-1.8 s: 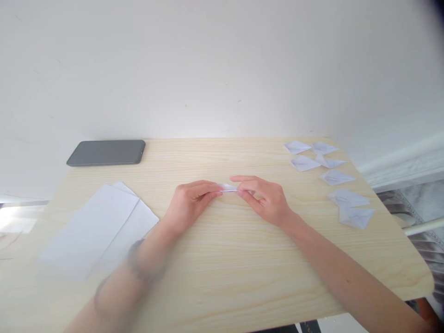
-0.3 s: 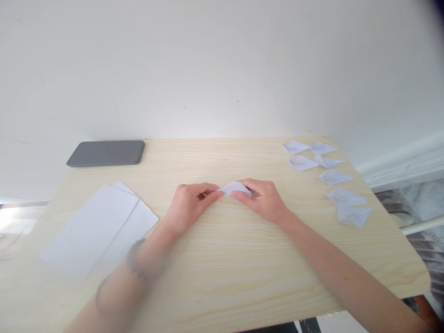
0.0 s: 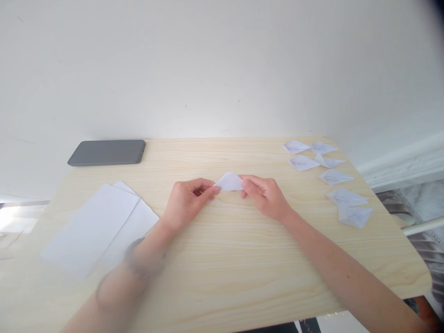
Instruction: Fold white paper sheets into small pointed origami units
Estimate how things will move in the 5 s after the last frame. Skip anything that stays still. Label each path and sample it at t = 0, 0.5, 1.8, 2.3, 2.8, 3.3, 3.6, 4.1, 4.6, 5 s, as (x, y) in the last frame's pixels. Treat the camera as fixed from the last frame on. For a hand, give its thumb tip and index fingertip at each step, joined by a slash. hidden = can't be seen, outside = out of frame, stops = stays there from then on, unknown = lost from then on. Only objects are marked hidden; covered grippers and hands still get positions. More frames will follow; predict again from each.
left hand: (220, 189)/(218, 191) (221, 191)/(222, 190) (222, 193)/(222, 194) (220, 190)/(220, 199) (221, 193)/(219, 174) (220, 193)/(219, 177) (220, 195)/(221, 181) (223, 195)/(221, 178) (219, 191)/(218, 177) (223, 198)/(227, 180)
right hand: (242, 184)/(233, 185) (241, 184)/(234, 187) (239, 185)/(237, 193) (239, 183)/(238, 194) (242, 183)/(234, 168) (241, 187)/(232, 171) (235, 200)/(230, 180) (234, 200)/(230, 185) (237, 192)/(233, 191) (233, 192)/(232, 190)

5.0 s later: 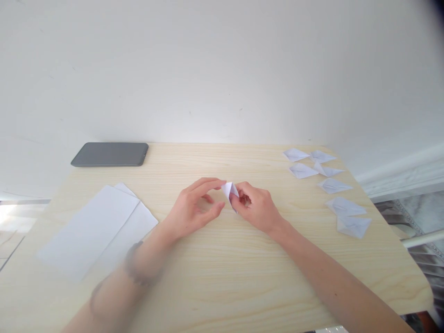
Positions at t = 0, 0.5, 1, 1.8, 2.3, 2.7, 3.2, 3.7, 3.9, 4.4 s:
white folded origami paper: (230, 193) (227, 208) (225, 210) (222, 207) (223, 207) (220, 208) (221, 207) (225, 198) (225, 198) (222, 197)
left hand: (223, 203)/(227, 185) (222, 192)/(226, 197) (222, 195)/(224, 196) (220, 192)/(218, 191) (224, 193)/(218, 188) (222, 192)/(222, 191) (222, 192)/(222, 191) (225, 196)/(226, 195) (225, 193)/(224, 194) (222, 193)/(219, 191)
right hand: (233, 198)/(233, 196) (228, 206)/(232, 209) (237, 204)/(235, 204) (240, 204)/(232, 201) (236, 200)/(232, 197) (230, 201)/(232, 204) (230, 200)/(234, 204) (233, 194)/(233, 201) (234, 195)/(234, 201) (233, 204)/(230, 201)

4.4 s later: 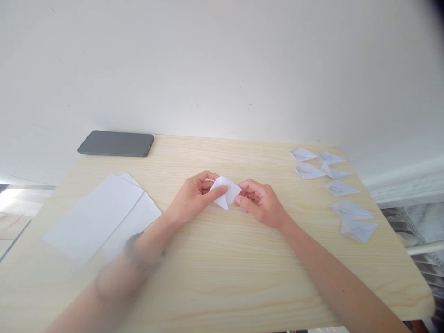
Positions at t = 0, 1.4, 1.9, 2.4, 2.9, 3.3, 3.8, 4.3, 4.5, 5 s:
white folded origami paper: (226, 192) (228, 186) (230, 184) (234, 196) (236, 198) (229, 187) (227, 187) (228, 186) (230, 185) (230, 191)
left hand: (227, 188)/(223, 186) (231, 198)/(231, 193) (228, 186)/(230, 197) (233, 199)/(230, 208) (233, 193)/(230, 209) (226, 183)/(227, 196) (234, 195)/(230, 192) (231, 192)/(230, 191) (223, 185)/(222, 181) (224, 187)/(222, 190)
right hand: (237, 200)/(235, 197) (241, 186)/(240, 199) (242, 185)/(242, 196) (241, 187)/(239, 192) (241, 187)/(241, 194) (240, 187)/(238, 190) (240, 187)/(239, 191) (241, 187)/(242, 191) (241, 187)/(241, 185) (240, 190)/(239, 193)

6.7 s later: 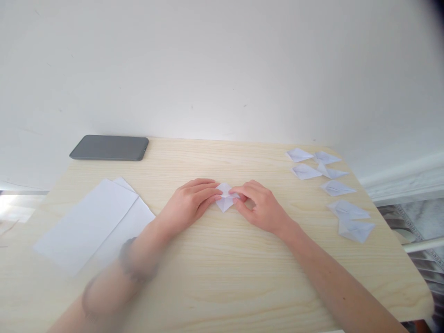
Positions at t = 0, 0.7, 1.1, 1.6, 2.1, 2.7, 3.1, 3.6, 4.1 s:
left hand: (217, 199)/(224, 194) (219, 199)/(221, 199) (220, 192)/(219, 190) (221, 191)/(217, 191) (220, 194)/(220, 185) (222, 192)/(222, 191) (225, 199)/(225, 195) (222, 191)/(224, 191) (216, 183)/(217, 188)
right hand: (237, 202)/(229, 194) (235, 196)/(232, 200) (236, 192)/(235, 197) (236, 192)/(233, 188) (233, 190)/(232, 183) (232, 194)/(235, 200) (232, 196)/(234, 203) (234, 193)/(236, 201) (233, 198)/(239, 211)

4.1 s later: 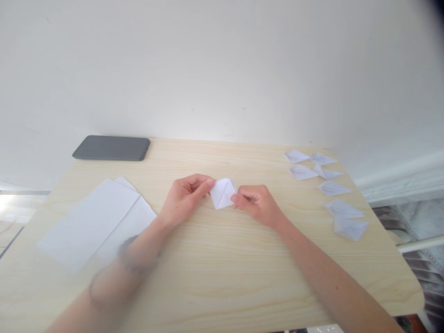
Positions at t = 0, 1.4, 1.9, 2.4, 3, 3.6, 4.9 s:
left hand: (215, 183)/(216, 187) (221, 195)/(222, 197) (213, 195)/(220, 194) (216, 193)/(219, 189) (214, 191)/(218, 183) (219, 197)/(222, 192) (222, 199)/(220, 191)
right hand: (232, 198)/(237, 210) (232, 197)/(233, 194) (236, 197)/(229, 193) (231, 191)/(226, 185) (231, 189)/(225, 187) (231, 194)/(223, 191) (232, 196)/(231, 201)

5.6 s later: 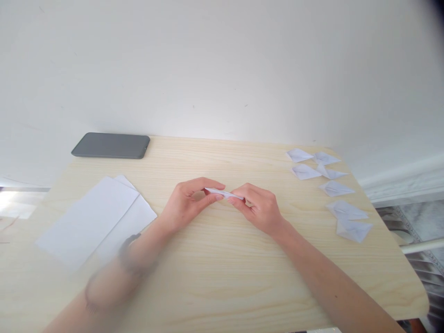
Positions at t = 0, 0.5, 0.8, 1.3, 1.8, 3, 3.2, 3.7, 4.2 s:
left hand: (221, 198)/(224, 190) (217, 193)/(220, 192) (223, 202)/(223, 196) (219, 196)/(220, 199) (215, 183)/(219, 187) (222, 198)/(224, 179) (219, 197)/(214, 203) (220, 197)/(230, 191) (221, 189)/(225, 186)
right hand: (232, 201)/(230, 201) (231, 199)/(231, 202) (230, 203)/(234, 205) (235, 200)/(236, 208) (232, 200)/(238, 209) (229, 196)/(229, 198) (230, 196)/(231, 200) (236, 196)/(230, 197) (237, 197)/(229, 196)

